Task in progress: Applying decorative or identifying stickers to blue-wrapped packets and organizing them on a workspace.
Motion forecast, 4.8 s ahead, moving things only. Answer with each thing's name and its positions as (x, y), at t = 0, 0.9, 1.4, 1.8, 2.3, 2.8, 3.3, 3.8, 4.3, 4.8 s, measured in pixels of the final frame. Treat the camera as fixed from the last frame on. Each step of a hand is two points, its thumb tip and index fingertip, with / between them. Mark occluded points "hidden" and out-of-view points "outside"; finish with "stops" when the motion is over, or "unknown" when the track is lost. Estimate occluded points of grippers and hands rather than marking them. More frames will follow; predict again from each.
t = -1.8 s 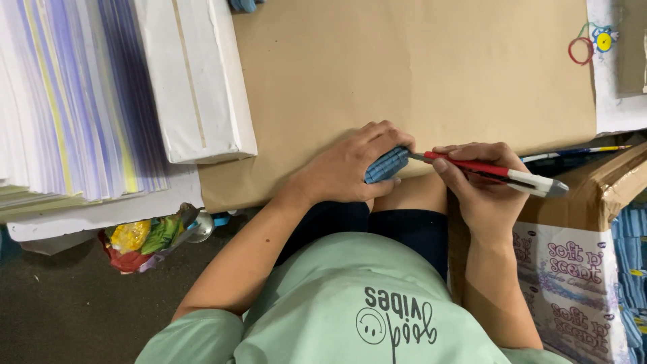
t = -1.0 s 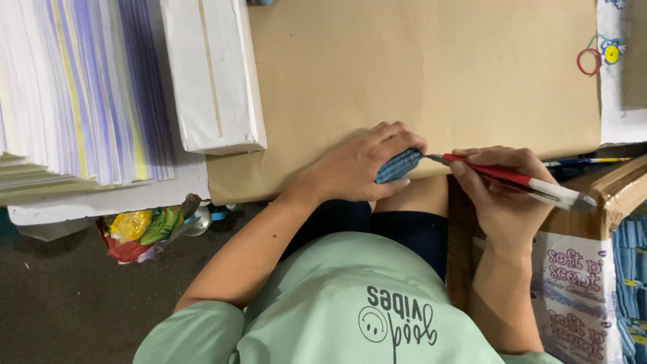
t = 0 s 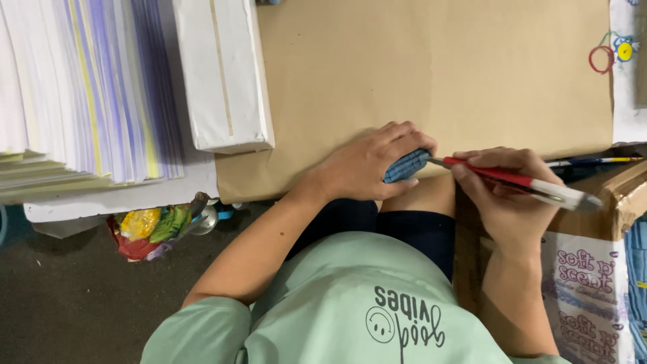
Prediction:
red and white utility knife: (516, 181) (520, 176) (517, 178) (526, 181) (525, 182) (529, 183) (639, 230) (636, 90) outside outside
blue bundle with yellow clock character: (406, 167) (409, 164) (408, 165) (408, 166) (409, 166) (408, 168) (461, 244) (432, 181) (421, 155) (424, 150)
left hand: (412, 184)/(431, 147) (413, 185)/(433, 149) (414, 184)/(433, 148) (415, 183)/(434, 147) (414, 184)/(435, 148) (414, 185)/(435, 149) (451, 256)/(480, 194) (440, 199)/(451, 168) (427, 168)/(429, 140) (422, 153)/(424, 134)
right hand: (465, 162)/(487, 163) (462, 165)/(484, 165) (462, 165)/(482, 165) (461, 166)/(480, 165) (461, 166)/(481, 163) (460, 169)/(478, 168) (587, 209)/(614, 213) (594, 121)/(634, 105) (431, 187)/(438, 146) (433, 160)/(436, 142)

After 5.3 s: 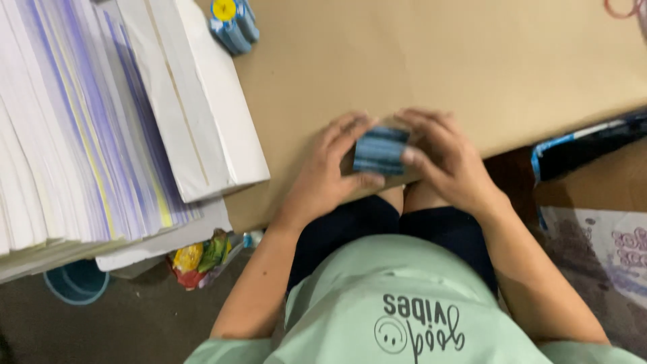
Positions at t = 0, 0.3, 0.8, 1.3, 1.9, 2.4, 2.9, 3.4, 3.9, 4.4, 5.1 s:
left hand: (379, 163)/(373, 120) (380, 184)/(386, 129) (384, 178)/(384, 125) (386, 175)/(386, 138) (387, 172)/(386, 138) (387, 173)/(383, 138) (386, 172)/(383, 136) (393, 166)/(387, 139) (396, 164)/(389, 138) (396, 168)/(387, 140) (396, 178)/(387, 144)
right hand: (405, 150)/(403, 119) (403, 178)/(399, 130) (400, 179)/(396, 128) (397, 171)/(399, 137) (400, 163)/(395, 137) (399, 152)/(397, 137) (395, 176)/(394, 137) (397, 169)/(398, 136) (400, 168)/(401, 137) (403, 174)/(400, 137) (398, 160)/(399, 146)

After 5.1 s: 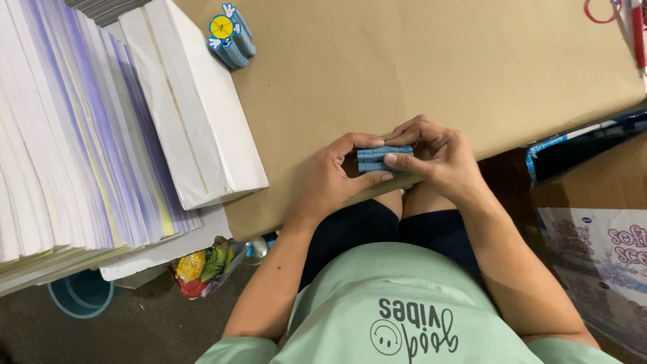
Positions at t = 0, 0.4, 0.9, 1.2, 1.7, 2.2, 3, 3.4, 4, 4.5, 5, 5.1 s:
blue bundle with yellow clock character: (384, 159) (382, 156) (381, 150) (385, 156) (380, 150) (384, 152) (381, 158) (383, 160) (362, 164) (275, 93) (245, 83) (242, 84)
left hand: (389, 178)/(379, 146) (376, 170)/(365, 131) (373, 175)/(368, 124) (377, 176)/(368, 124) (372, 160)/(371, 136) (375, 161)/(376, 136) (379, 162)/(375, 142) (381, 165)/(379, 147) (342, 148)/(359, 129) (305, 182)/(302, 166) (328, 185)/(331, 179) (329, 186)/(332, 180)
right hand: (391, 160)/(391, 147) (391, 177)/(393, 133) (394, 173)/(388, 123) (397, 176)/(393, 123) (389, 162)/(390, 139) (391, 160)/(390, 141) (391, 163)/(389, 144) (392, 167)/(388, 146) (378, 198)/(358, 130) (282, 117)/(287, 53) (252, 107)/(254, 48) (256, 111)/(254, 42)

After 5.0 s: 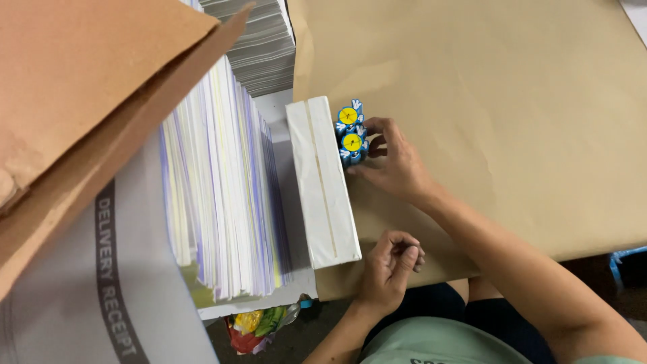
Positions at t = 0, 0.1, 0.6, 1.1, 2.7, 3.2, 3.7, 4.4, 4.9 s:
blue bundle with yellow clock character: hidden hidden hidden hidden hidden outside outside (523, 234) (502, 249)
left hand: (414, 249)/(415, 244) (415, 250)/(416, 245) (414, 248)/(416, 245) (410, 248)/(411, 245) (537, 343)/(517, 330) (550, 354)/(544, 345) (552, 355)/(533, 342) (482, 277)/(471, 248) (485, 265)/(503, 234)
right hand: (353, 167)/(369, 121) (358, 171)/(371, 117) (368, 156)/(354, 102) (364, 161)/(356, 101) unknown

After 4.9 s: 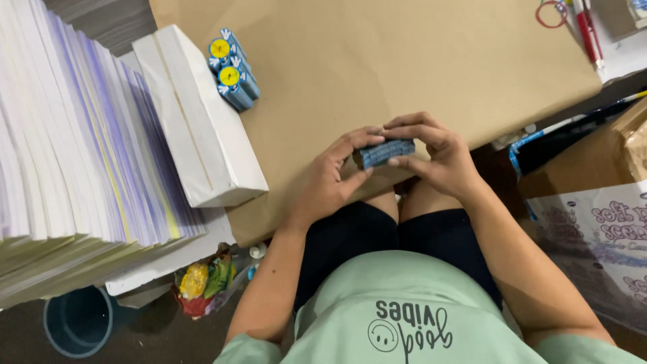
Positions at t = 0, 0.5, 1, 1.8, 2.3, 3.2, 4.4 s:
left hand: (372, 172)/(379, 137) (367, 161)/(368, 140) (375, 159)/(370, 139) (376, 176)/(367, 134) (375, 173)/(369, 143) (376, 178)/(369, 150) (369, 172)/(366, 138)
right hand: (389, 167)/(385, 132) (389, 157)/(386, 139) (386, 161)/(381, 138) (391, 175)/(386, 136) (388, 173)/(384, 146) (383, 176)/(382, 151) (396, 160)/(387, 130)

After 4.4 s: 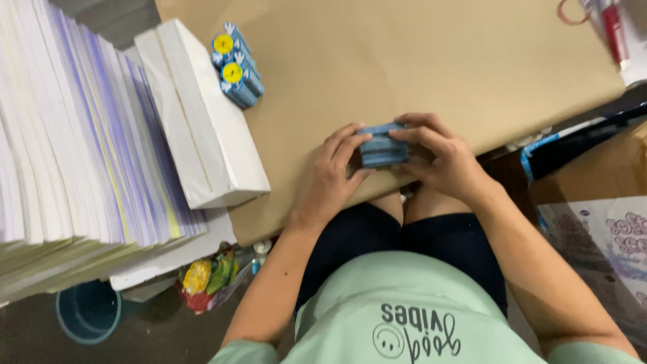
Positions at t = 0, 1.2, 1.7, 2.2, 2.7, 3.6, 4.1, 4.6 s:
blue bundle with yellow clock character: (383, 146) (388, 154) (387, 156) (384, 153) (344, 159) (228, 114) stops
left hand: (374, 172)/(372, 137) (375, 160)/(372, 144) (375, 163)/(370, 143) (376, 169)/(368, 137) (332, 158)/(352, 139) (330, 192)/(325, 200) (332, 191)/(325, 199) (335, 190)/(328, 197)
right hand: (403, 161)/(394, 129) (394, 156)/(389, 140) (397, 155)/(389, 137) (393, 178)/(388, 128) (370, 181)/(349, 118) (257, 139)/(259, 88) (260, 137)/(253, 91) (263, 134)/(257, 86)

